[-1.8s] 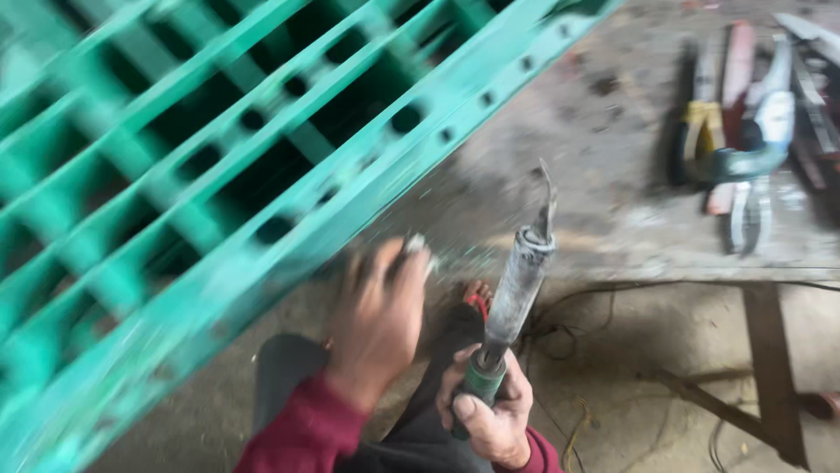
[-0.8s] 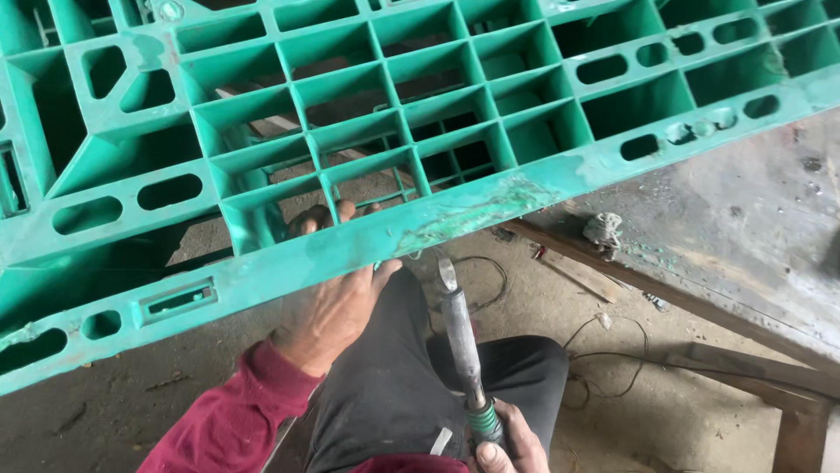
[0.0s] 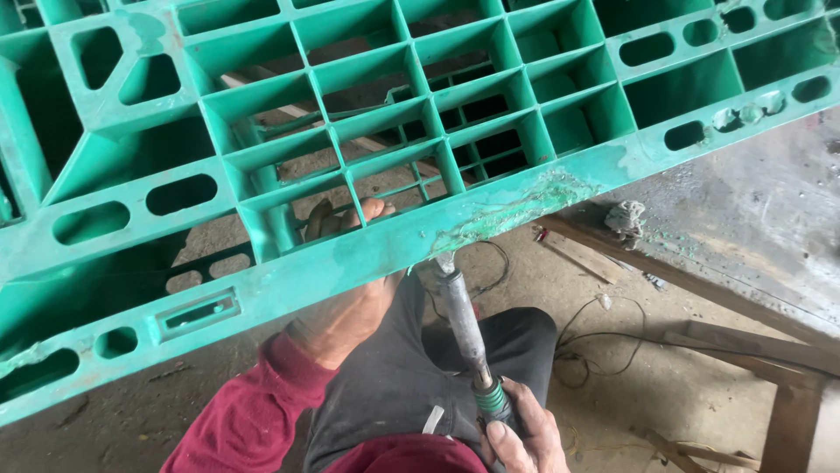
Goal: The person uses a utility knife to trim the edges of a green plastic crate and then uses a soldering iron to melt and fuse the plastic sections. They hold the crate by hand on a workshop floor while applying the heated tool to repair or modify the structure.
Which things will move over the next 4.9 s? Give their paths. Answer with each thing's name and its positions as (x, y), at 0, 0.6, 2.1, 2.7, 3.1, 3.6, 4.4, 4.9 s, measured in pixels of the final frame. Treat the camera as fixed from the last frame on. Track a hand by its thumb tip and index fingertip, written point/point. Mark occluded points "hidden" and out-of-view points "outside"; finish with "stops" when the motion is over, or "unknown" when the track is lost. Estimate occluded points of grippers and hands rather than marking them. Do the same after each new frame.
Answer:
soldering iron with green and black handle: (480, 371) (488, 370) (579, 342) (601, 286) (618, 298) (618, 308) (586, 292) (581, 306)
left hand: (402, 248)/(398, 216) (396, 238)/(393, 208) (416, 265)/(415, 232) (423, 278)/(416, 237) (424, 271)/(417, 232) (422, 266)/(420, 231) (421, 248)/(418, 220) (429, 253)/(418, 220)
right hand: (493, 429)/(489, 385) (505, 423)/(513, 387) (607, 382)/(611, 320) (636, 319)/(622, 248) (659, 330)/(657, 269) (659, 340)/(656, 286) (628, 320)/(623, 270) (615, 340)/(616, 281)

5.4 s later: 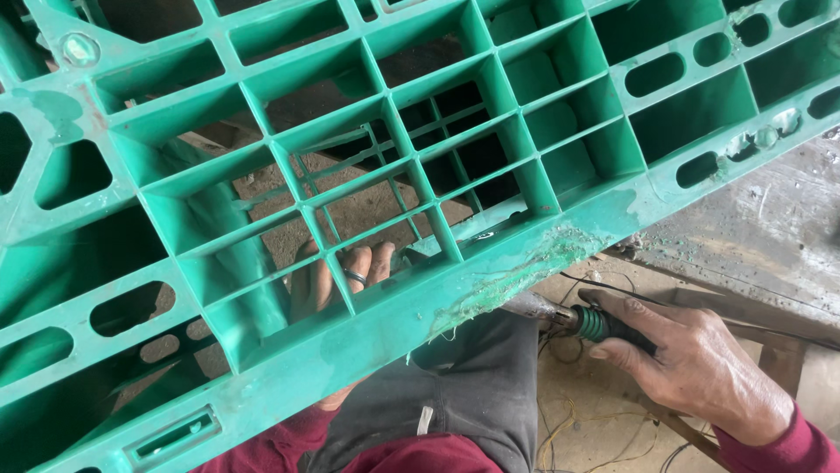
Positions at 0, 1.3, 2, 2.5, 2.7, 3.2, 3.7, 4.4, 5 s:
soldering iron with green and black handle: (562, 318) (576, 321) (562, 332) (482, 379) (478, 373) (471, 374) (463, 375) (466, 372) (471, 376)
left hand: (384, 255)/(371, 230) (381, 251)/(382, 241) (376, 255)/(381, 234) (392, 274)/(378, 233) stops
right hand: (589, 352)/(592, 283) (614, 358)/(613, 300) (601, 377)/(609, 320) (496, 425)/(503, 381) (492, 417)/(499, 375) (481, 417)/(487, 373) (472, 417)/(480, 371) (473, 413)/(481, 370) (477, 418)/(486, 378)

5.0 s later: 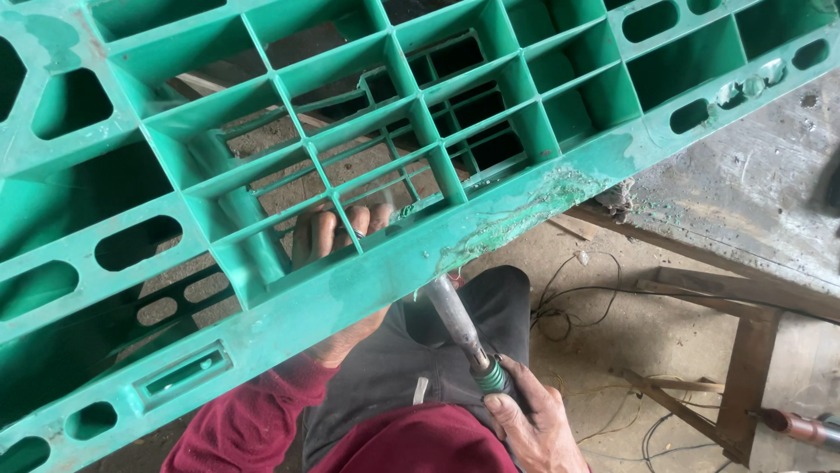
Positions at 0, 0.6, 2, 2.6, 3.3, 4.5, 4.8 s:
soldering iron with green and black handle: (478, 356) (479, 356) (482, 362) (485, 359) (551, 359) (576, 274) (576, 277)
right hand: (487, 395)/(492, 358) (488, 396)/(491, 357) (493, 399)/(499, 363) (494, 393)/(497, 354) (567, 399)/(565, 351) (634, 327)/(631, 275) (635, 335)/(626, 284)

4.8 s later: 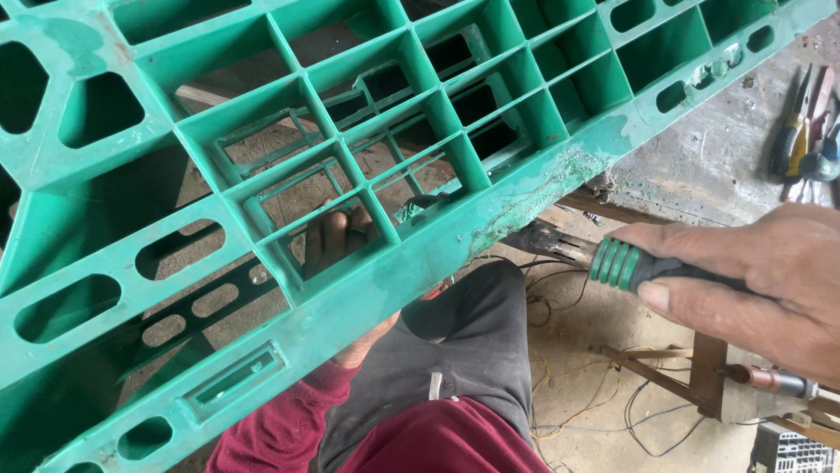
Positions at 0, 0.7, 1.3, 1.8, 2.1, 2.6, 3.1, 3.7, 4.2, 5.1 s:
soldering iron with green and black handle: (580, 254) (581, 249) (583, 249) (584, 253) (590, 254) (636, 323) (685, 237) (750, 164) (722, 182) (722, 182)
left hand: (414, 256)/(388, 216) (421, 254)/(394, 220) (413, 253)/(392, 220) (410, 248)/(387, 219) (410, 245)/(390, 218) (410, 222)/(380, 204) (342, 279)/(285, 275) (345, 268)/(308, 265) (366, 289)/(338, 290) (395, 302)/(373, 269)
right hand: (643, 301)/(626, 254) (642, 291)/(632, 238) (642, 297)/(630, 239) (646, 296)/(641, 239) (647, 301)/(639, 241) (692, 383)/(666, 325) (703, 312)/(736, 271) (724, 220)/(790, 168) (696, 247)/(738, 211) (433, 287)/(422, 272)

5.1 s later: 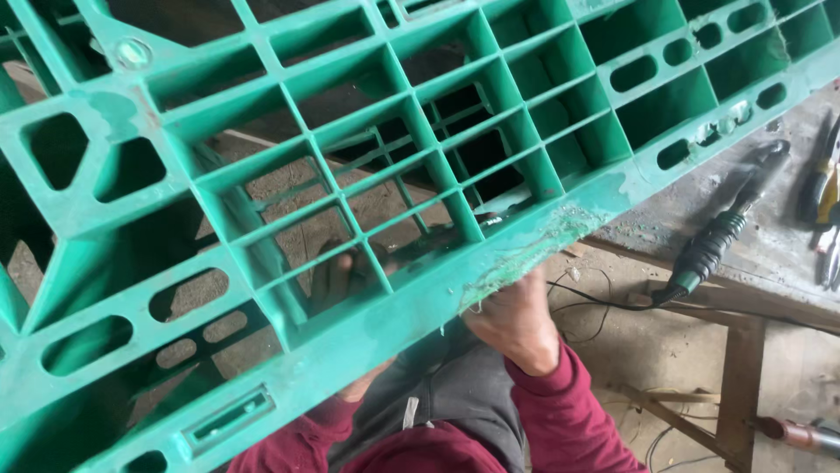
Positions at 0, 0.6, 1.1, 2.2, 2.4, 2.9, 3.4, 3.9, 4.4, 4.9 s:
soldering iron with green and black handle: (730, 214) (730, 214) (730, 214) (730, 214) (730, 214) (813, 231) outside (623, 375) (485, 360) (565, 296)
small crumpled grey rag: hidden hidden (417, 263) (497, 292) (564, 314) (726, 191) (779, 130) stops
left hand: (406, 290)/(388, 256) (390, 270)/(387, 243) (391, 273)/(391, 236) (507, 363)/(493, 318) (638, 388)/(657, 354) outside (637, 300)/(632, 281) (377, 299)/(380, 279) (382, 268)/(377, 252) (402, 272)/(406, 260)
right hand: (446, 283)/(436, 267) (433, 281)/(432, 267) (425, 277)/(426, 264) (520, 341)/(521, 317) (627, 355)/(619, 335) (803, 302)/outside outside/(822, 298) (568, 444)/(603, 405) (483, 416)/(503, 376) (590, 334)/(592, 283)

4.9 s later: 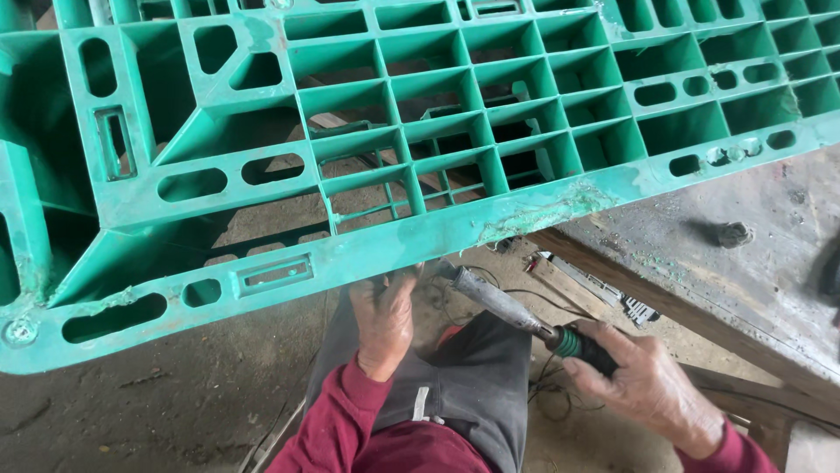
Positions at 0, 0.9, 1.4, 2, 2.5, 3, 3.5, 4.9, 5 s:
soldering iron with green and black handle: (547, 334) (567, 259) (578, 239) (606, 252) (585, 263) (588, 262) (581, 262) (578, 311) (553, 334)
left hand: (412, 272)/(419, 260) (405, 280)/(422, 249) (416, 276)/(430, 248) (416, 280)/(432, 252) (418, 278)/(432, 251) (412, 277)/(432, 248) (426, 264)/(438, 248) (433, 259)/(431, 254) (433, 259)/(429, 255)
right hand: (567, 366)/(574, 322) (626, 284)/(592, 258) (612, 266)/(617, 211) (633, 280)/(652, 235) (613, 288)/(635, 248) (616, 286)/(640, 249) (608, 289)/(619, 238) (605, 341)/(608, 314) (574, 368)/(575, 343)

